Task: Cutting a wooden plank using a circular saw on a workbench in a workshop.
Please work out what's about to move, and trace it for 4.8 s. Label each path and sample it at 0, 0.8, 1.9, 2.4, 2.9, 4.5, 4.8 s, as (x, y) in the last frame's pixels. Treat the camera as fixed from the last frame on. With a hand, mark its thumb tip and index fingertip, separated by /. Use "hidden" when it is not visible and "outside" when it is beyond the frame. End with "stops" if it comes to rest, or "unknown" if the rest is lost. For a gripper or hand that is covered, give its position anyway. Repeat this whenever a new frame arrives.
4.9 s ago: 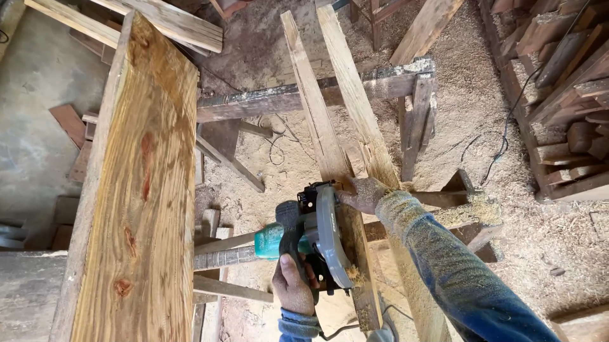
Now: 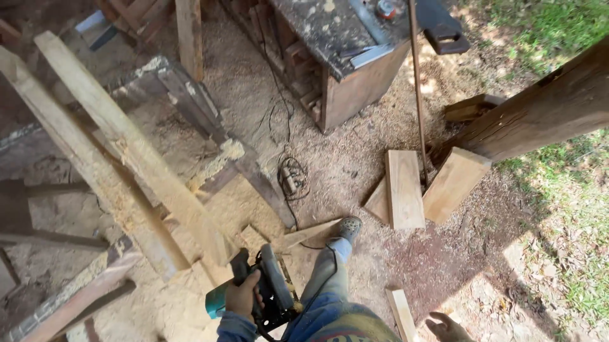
teal and grey circular saw: (259, 288) (291, 62) (318, 44) (237, 41) (250, 140) stops
left hand: (252, 273)/(252, 284) (284, 55)/(279, 61) (312, 41)/(310, 49) (226, 28)/(229, 43) (223, 124)/(239, 137) (213, 141)/(231, 148) (218, 141)/(237, 148)

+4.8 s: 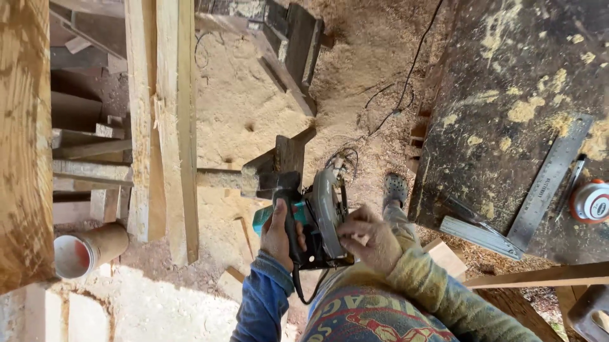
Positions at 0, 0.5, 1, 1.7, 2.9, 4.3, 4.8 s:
teal and grey circular saw: (309, 219) (305, 217) (310, 220) (255, 234) (243, 226) (204, 219) (208, 228)
left hand: (277, 201)/(295, 210) (313, 236)/(296, 213) (323, 241)/(305, 207) (284, 276)/(276, 253) (270, 258)/(263, 238) (187, 229)/(183, 227) (191, 238)/(188, 236)
right hand: (340, 240)/(335, 233) (407, 160)/(402, 105) (373, 183)/(375, 152) (295, 225)/(282, 209) (260, 213)/(259, 206) (232, 214)/(231, 212) (207, 197)/(203, 196)

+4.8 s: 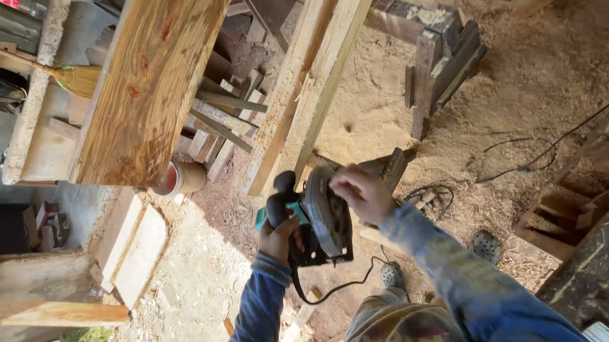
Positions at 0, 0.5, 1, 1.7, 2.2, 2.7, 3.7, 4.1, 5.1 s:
teal and grey circular saw: (309, 217) (318, 221) (318, 219) (317, 220) (319, 221) (320, 222) (321, 223) (321, 223) (329, 220)
left hand: (294, 218)/(290, 215) (299, 219)/(295, 216) (294, 212)/(291, 212) (295, 211)/(292, 212) (298, 210)/(295, 212) (300, 215)/(296, 214) (304, 217)/(300, 218) (301, 217)/(297, 218) (337, 240)/(325, 224)
right hand: (331, 191)/(328, 189) (341, 228)/(340, 223) (363, 204)/(360, 197) (333, 232)/(334, 231) (354, 246)/(343, 232) (352, 271)/(336, 242) (346, 228)/(344, 226) (384, 181)/(383, 170) (376, 236)/(368, 244)

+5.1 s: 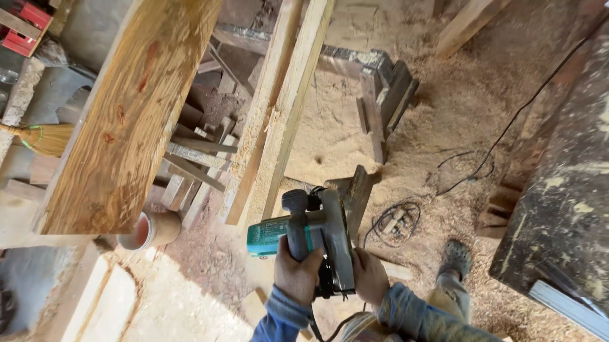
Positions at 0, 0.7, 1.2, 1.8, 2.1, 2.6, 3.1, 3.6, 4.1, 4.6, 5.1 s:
teal and grey circular saw: (309, 237) (373, 192) (403, 226) (389, 237) (393, 243) (386, 261) (396, 273) (409, 274) (397, 282) (396, 291) (405, 286)
small dark-handled blade tool: (561, 279) (561, 279) (561, 279) (561, 279) (561, 279) (561, 279) (561, 279) (561, 279) (561, 279) (552, 306) (458, 301)
left hand: (316, 252)/(305, 239) (350, 224)/(342, 200) (401, 223)/(387, 212) (383, 239)/(375, 223) (360, 223)/(367, 225) (356, 235)/(360, 240) (371, 251)/(371, 252) (380, 248)/(381, 253) (372, 256)/(373, 261) (371, 263)/(372, 269) (376, 262)/(378, 269)
right hand: (352, 250)/(347, 261) (422, 217)/(411, 213) (522, 209)/(532, 140) (464, 204)/(446, 182) (447, 218)/(432, 216) (424, 272)/(419, 262) (420, 240)/(418, 241) (498, 247)/(503, 241) (550, 328)/(577, 323) (534, 310)/(562, 301) (465, 315)/(467, 315)

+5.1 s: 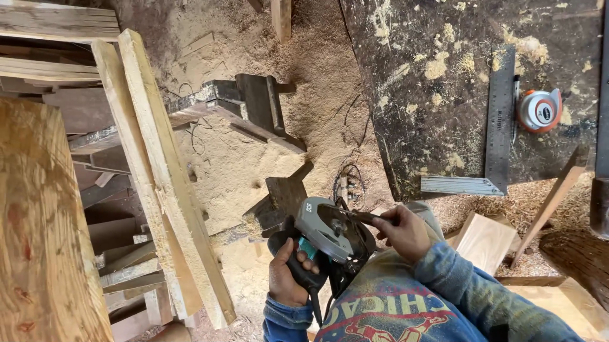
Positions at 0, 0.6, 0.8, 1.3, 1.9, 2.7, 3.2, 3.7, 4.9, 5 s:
small dark-handled blade tool: (366, 219) (352, 218) (350, 216) (361, 217) (365, 222) (357, 219) (365, 227) (358, 219) (402, 221) (418, 191)
left hand: (287, 242)/(293, 246) (291, 240)/(296, 245) (294, 240)/(298, 244) (297, 238)/(300, 242) (301, 240)/(305, 243) (304, 241)/(307, 242) (299, 238)/(305, 240) (300, 241)/(305, 243) (284, 251)/(292, 248) (286, 251)/(291, 248)
right hand: (377, 225)/(382, 223) (359, 219)/(362, 217) (358, 216)/(356, 218) (371, 220)/(371, 219) (377, 222)/(383, 233) (359, 224)/(360, 228) (386, 231)/(374, 225) (373, 225)/(367, 229) (419, 233)/(409, 223) (435, 213)/(433, 198)

